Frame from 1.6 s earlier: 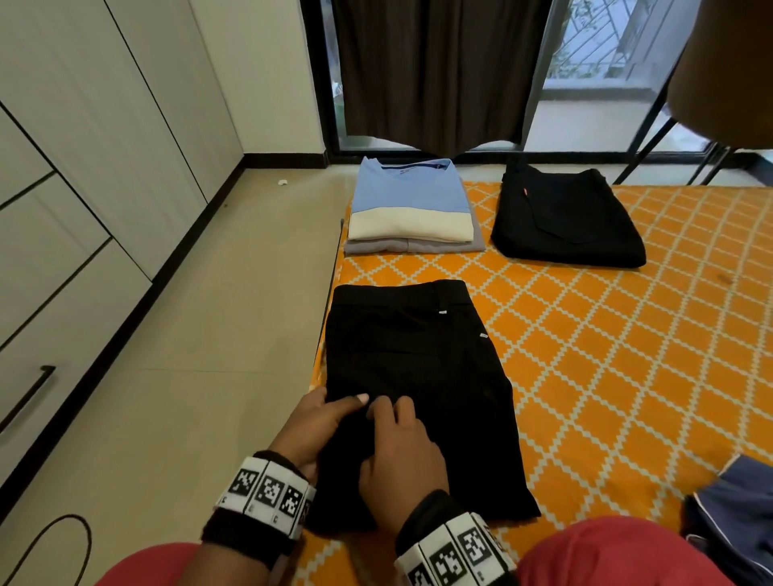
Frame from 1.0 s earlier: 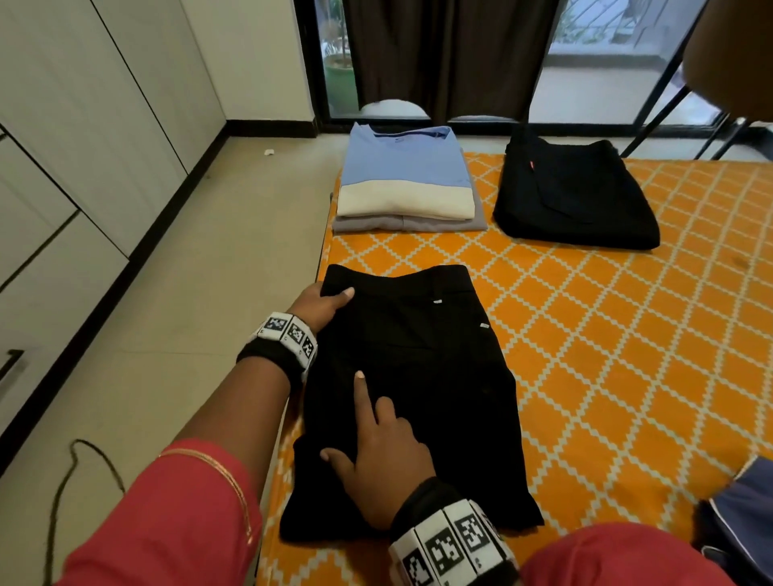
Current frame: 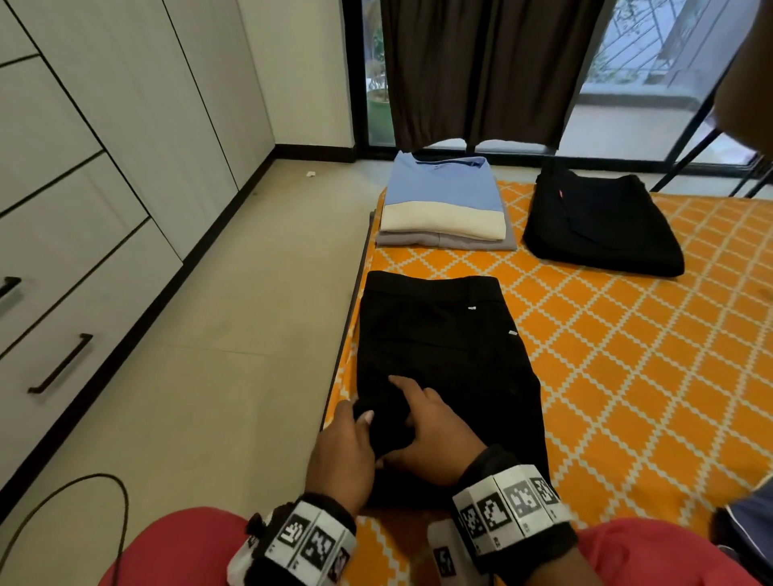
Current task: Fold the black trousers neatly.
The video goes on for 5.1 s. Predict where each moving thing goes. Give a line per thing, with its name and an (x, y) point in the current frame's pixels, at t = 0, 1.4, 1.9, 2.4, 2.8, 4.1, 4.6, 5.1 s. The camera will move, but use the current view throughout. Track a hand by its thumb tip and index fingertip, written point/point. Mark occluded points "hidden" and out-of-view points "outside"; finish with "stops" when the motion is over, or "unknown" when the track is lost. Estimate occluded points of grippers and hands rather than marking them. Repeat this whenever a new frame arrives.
left hand: (367, 407)/(365, 406) (450, 436)/(390, 389) (458, 457)/(407, 412) (525, 570)/(506, 486) (507, 501)/(503, 445) (358, 373)/(353, 393) (368, 410)/(353, 417) (366, 404)/(348, 434)
right hand: (379, 454)/(388, 369) (412, 409)/(382, 380) (426, 357)/(399, 314) (502, 441)/(464, 395) (505, 361)/(501, 308) (515, 400)/(522, 414) (508, 404)/(542, 405) (528, 426)/(536, 368)

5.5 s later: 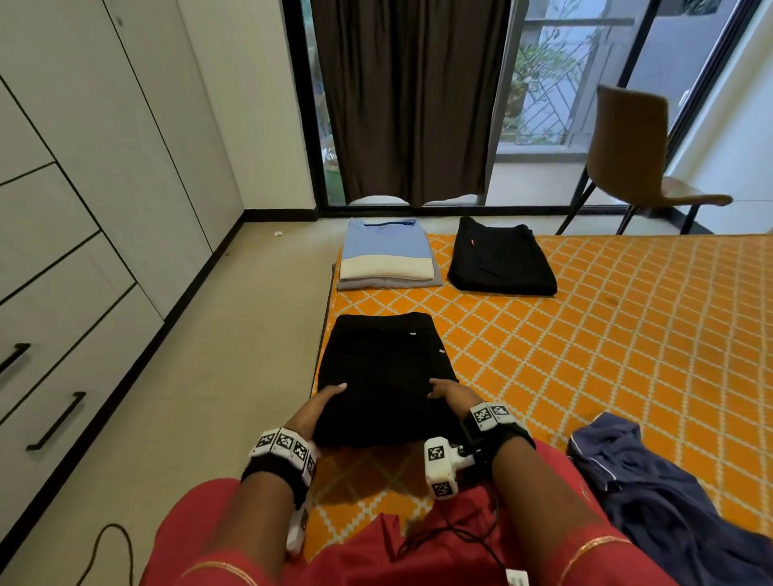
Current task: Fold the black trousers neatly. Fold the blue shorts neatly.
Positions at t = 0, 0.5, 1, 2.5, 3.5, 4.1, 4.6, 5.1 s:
black trousers: (386, 378) (434, 310) (507, 211) (523, 240) stops
blue shorts with white piping: (658, 495) hidden hidden (635, 493) (401, 344) (418, 340) (431, 292) (415, 369)
left hand: (349, 384)/(358, 396) (387, 286)/(392, 289) (475, 216)/(478, 205) (653, 494)/(655, 472) (466, 263)/(482, 217) (361, 221)/(379, 222) (379, 316)/(368, 317) (467, 479)/(460, 435)
right hand: (431, 393)/(428, 384) (481, 304)/(471, 285) (537, 222)/(537, 198) (690, 543)/(702, 507) (600, 215)/(589, 207) (514, 243)/(512, 238) (555, 285)/(546, 275) (523, 382)/(518, 382)

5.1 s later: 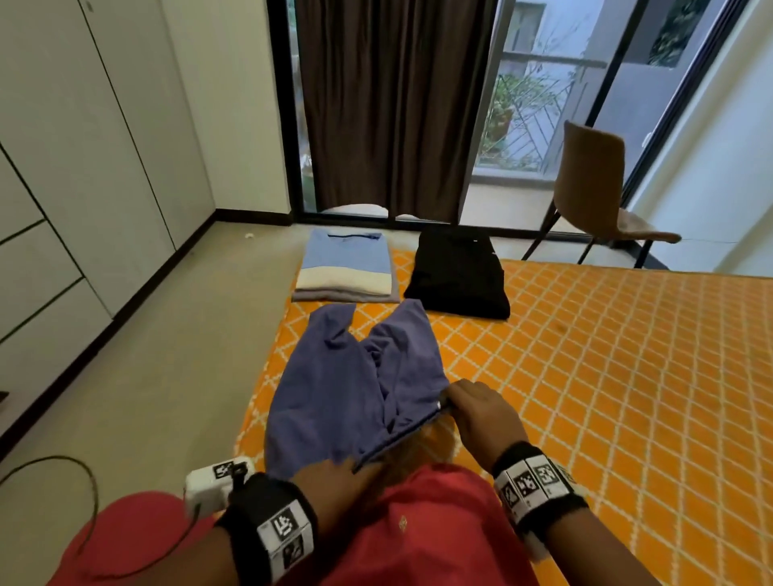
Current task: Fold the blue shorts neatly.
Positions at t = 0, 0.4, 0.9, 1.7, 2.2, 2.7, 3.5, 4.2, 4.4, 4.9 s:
blue shorts with white piping: (356, 387) (366, 370) (365, 379) (366, 282) (374, 288) (366, 287) (362, 294) (406, 304) (402, 303) (392, 378)
left hand: (384, 507)/(385, 459) (362, 450)/(343, 382) (359, 412)/(327, 352) (366, 201)/(384, 178) (357, 147)/(364, 121) (366, 132)/(366, 114) (248, 113)/(241, 100) (263, 287)/(277, 263) (275, 332)/(283, 296) (282, 398)/(268, 364)
right hand: (452, 408)/(447, 407) (392, 421)/(390, 411) (359, 459)/(355, 428) (380, 351)/(380, 331) (434, 365)/(434, 364) (376, 362)/(373, 340) (434, 371)/(440, 371) (535, 313)/(532, 300) (546, 336)/(543, 328) (498, 405)/(499, 392)

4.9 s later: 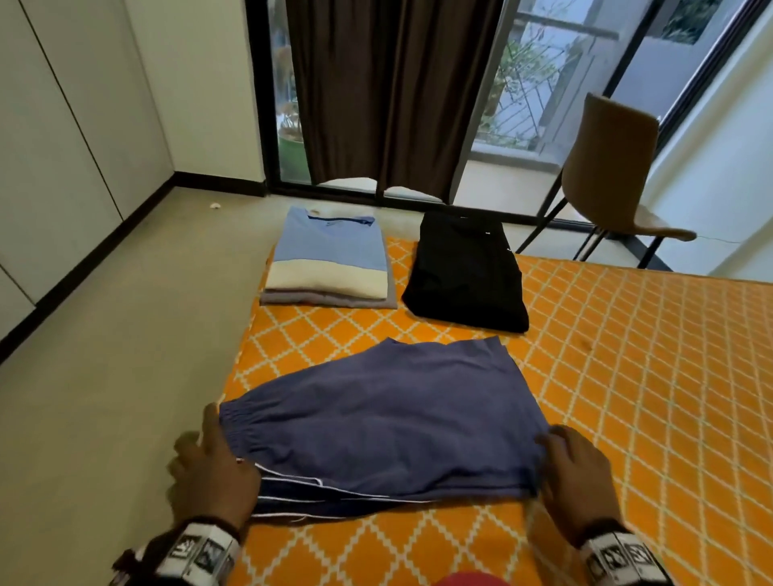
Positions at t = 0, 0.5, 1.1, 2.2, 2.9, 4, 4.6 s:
blue shorts with white piping: (393, 425) (396, 424) (396, 424) (396, 424) (401, 429) (398, 452) (391, 454)
left hand: (241, 457)/(223, 406) (315, 421)/(301, 400) (318, 418)/(300, 395) (332, 481)/(328, 447) (223, 495)/(259, 443) (274, 524)/(236, 521) (354, 507)/(319, 453)
right hand: (531, 466)/(530, 444) (344, 404)/(366, 363) (388, 490)/(378, 444) (499, 530)/(487, 501) (528, 509)/(533, 467) (564, 538)/(574, 527) (507, 511)/(518, 454)

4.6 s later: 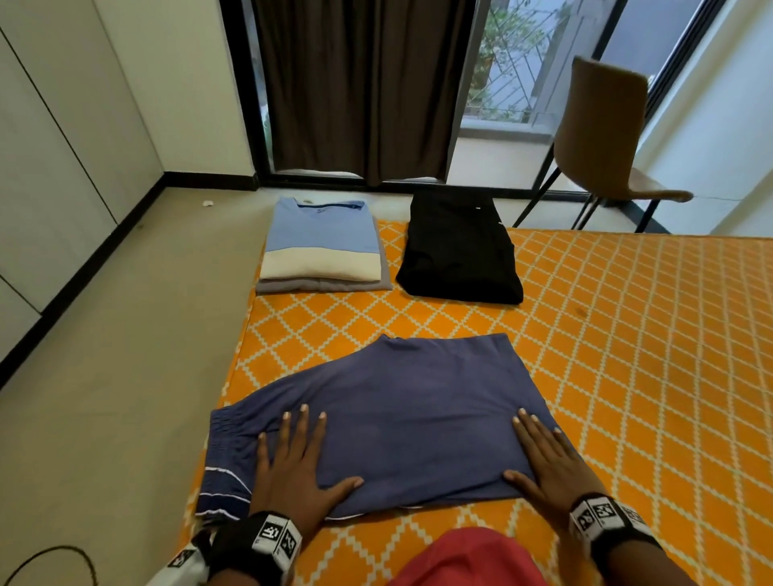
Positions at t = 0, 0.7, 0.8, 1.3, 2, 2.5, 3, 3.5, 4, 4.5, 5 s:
blue shorts with white piping: (393, 425) (393, 425) (393, 425) (393, 425) (393, 425) (393, 425) (393, 425) (408, 429) (482, 412) (466, 412) (464, 415)
left hand: (359, 478)/(323, 432) (358, 476)/(321, 428) (358, 473)/(322, 435) (435, 465)/(407, 422) (440, 464)/(411, 414) (424, 463)/(385, 423) (281, 468)/(229, 436) (259, 478)/(224, 484) (490, 391)/(465, 363) (437, 498)/(425, 436) (436, 453)/(405, 416)
right hand: (505, 472)/(516, 420) (472, 491)/(475, 429) (498, 484)/(507, 424) (438, 462)/(435, 409) (427, 418)/(426, 374) (460, 456)/(460, 413) (495, 455)/(506, 416) (503, 461)/(505, 414) (493, 461)/(500, 415) (487, 469)/(490, 441) (532, 417)/(552, 402)

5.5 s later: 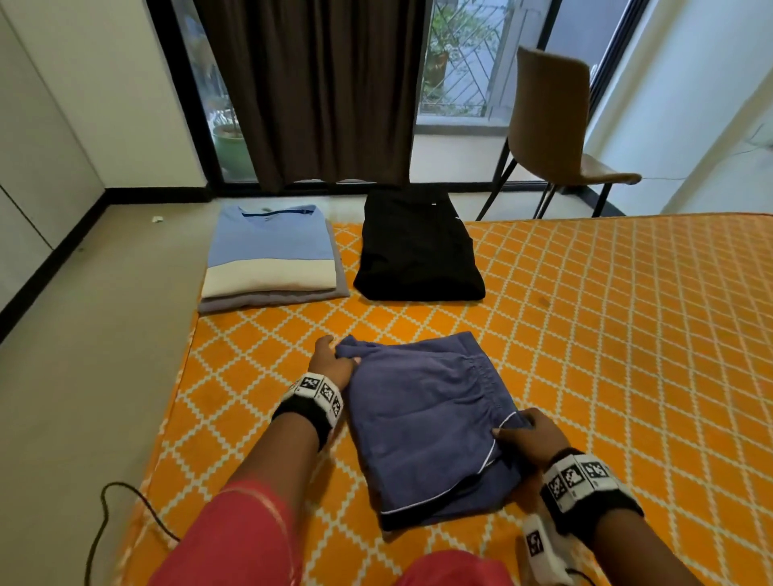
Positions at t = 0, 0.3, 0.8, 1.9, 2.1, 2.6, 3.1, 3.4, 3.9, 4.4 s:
blue shorts with white piping: (429, 423) (376, 409) (290, 418) (279, 428) stops
left hand: (353, 363)/(333, 335) (293, 406)/(284, 401) (219, 500)/(184, 477) (174, 507)/(170, 490) (258, 477)/(249, 434) (285, 497)/(249, 453) (342, 566)/(344, 514) (342, 570)/(346, 503) (341, 553)/(342, 476) (344, 548)/(337, 485)
right hand: (488, 432)/(511, 430) (453, 366)/(454, 348) (359, 424)/(379, 425) (408, 429)/(416, 422) (281, 462)/(287, 431) (299, 445)/(318, 388) (321, 493)/(296, 460) (358, 433)/(337, 389) (262, 476)/(225, 458) (264, 416)/(236, 374)

